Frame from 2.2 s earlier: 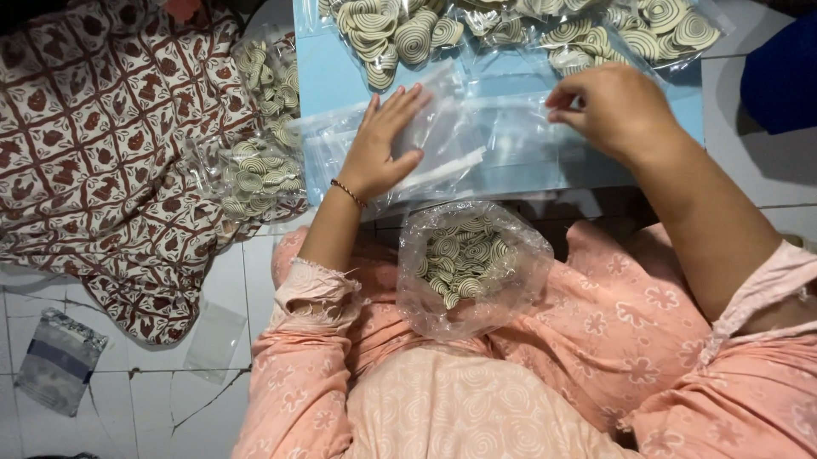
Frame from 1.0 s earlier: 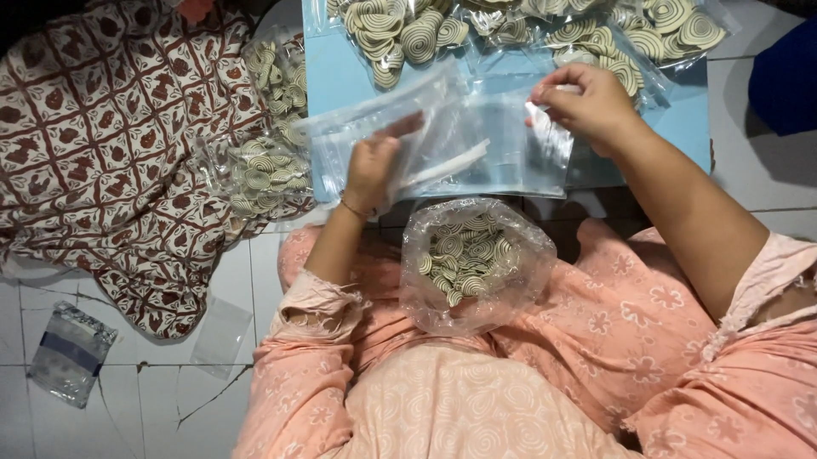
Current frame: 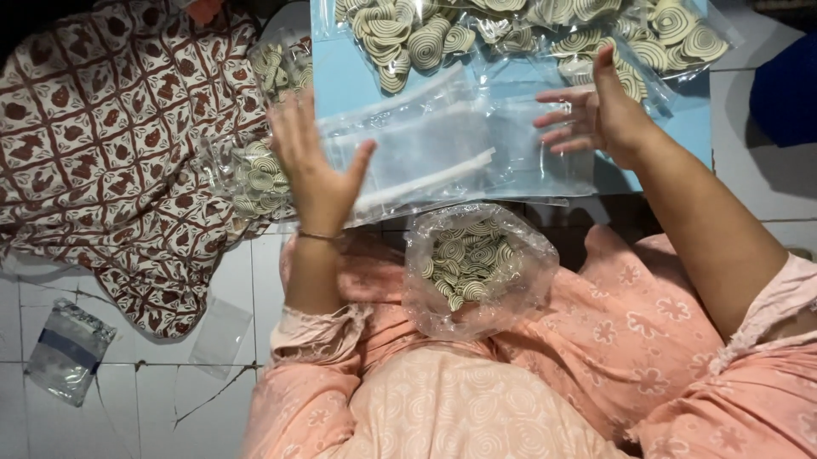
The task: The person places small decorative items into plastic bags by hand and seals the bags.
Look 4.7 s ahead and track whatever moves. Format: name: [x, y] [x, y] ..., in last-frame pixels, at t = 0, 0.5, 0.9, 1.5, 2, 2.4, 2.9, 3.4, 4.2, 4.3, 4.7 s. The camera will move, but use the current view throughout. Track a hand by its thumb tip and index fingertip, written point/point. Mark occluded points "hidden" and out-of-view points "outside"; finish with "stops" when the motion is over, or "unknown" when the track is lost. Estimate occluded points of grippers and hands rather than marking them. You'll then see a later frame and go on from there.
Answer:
stack of clear plastic bags: [406, 147] [426, 150] [425, 145] [427, 214] [425, 214] [410, 216] [421, 238] [391, 238] [415, 144] [409, 134] [409, 134]
single clear plastic bag: [530, 128] [511, 134] [464, 134] [450, 187] [444, 188] [511, 48] [431, 186] [433, 136] [540, 35] [530, 32] [533, 41]
left hand: [374, 140]/[322, 99] [376, 153]/[327, 110] [388, 172]/[283, 108] [355, 229]/[376, 198] [354, 218]/[371, 201] [305, 220]/[350, 189] [366, 208]/[360, 201] [332, 191]/[331, 179] [370, 148]/[330, 121] [371, 136]/[303, 93] [515, 288]/[528, 293]
right hand: [603, 56]/[533, 106] [476, 140]/[488, 124] [486, 159]/[490, 131] [526, 213]/[481, 194] [540, 182]/[507, 184] [577, 66]/[564, 48] [504, 187]/[473, 197] [529, 127]/[504, 102] [613, 30]/[609, 27] [626, 25]/[623, 22] [629, 21]/[627, 18]

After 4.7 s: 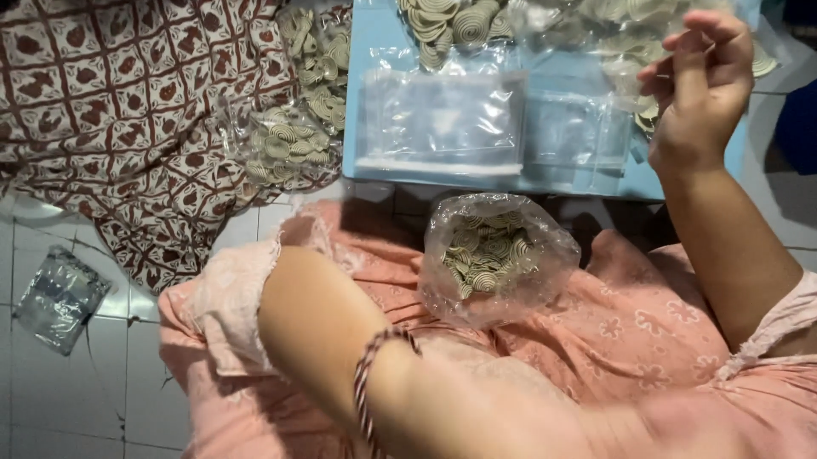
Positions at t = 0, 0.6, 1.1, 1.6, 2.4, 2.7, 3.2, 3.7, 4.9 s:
single clear plastic bag: [585, 45] [536, 36] [520, 47] [491, 66] [456, 78] [457, 82] [460, 72] [465, 77] [449, 70]
left hand: [578, 294]/[611, 301] [448, 99]/[378, 3] [477, 101]/[457, 65] [447, 101]/[449, 62] [433, 95]/[437, 69] [448, 108]/[438, 71] [434, 92]/[445, 75] [430, 91]/[447, 90] [429, 87]/[442, 96]
right hand: [687, 36]/[686, 32] [648, 64]/[642, 60] [561, 84]/[606, 41] [479, 151]/[475, 116] [461, 146]/[460, 119] [461, 148]/[460, 124] [474, 140]/[472, 126] [493, 133]/[488, 130] [525, 306]/[541, 222]

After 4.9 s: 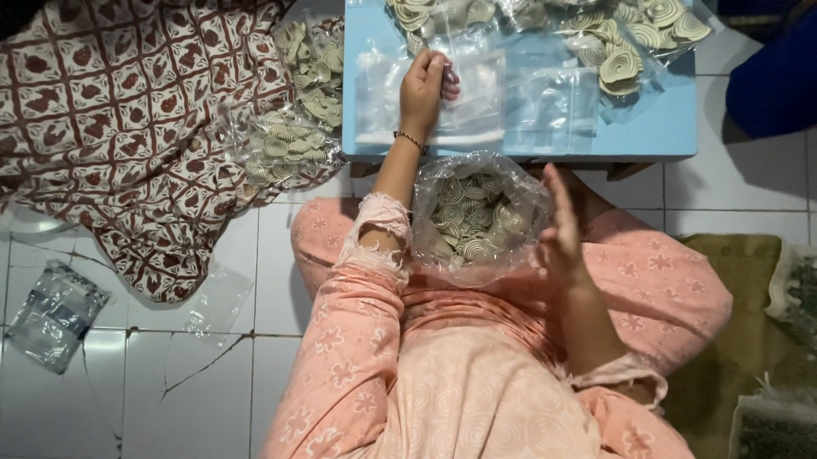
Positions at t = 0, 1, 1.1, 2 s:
large open bag of spiral chips: [479, 218] [497, 235] [505, 240] [516, 231]
right hand: [549, 225]/[552, 165] [578, 214]/[580, 210] [599, 217]/[589, 216] [594, 187]/[584, 201]

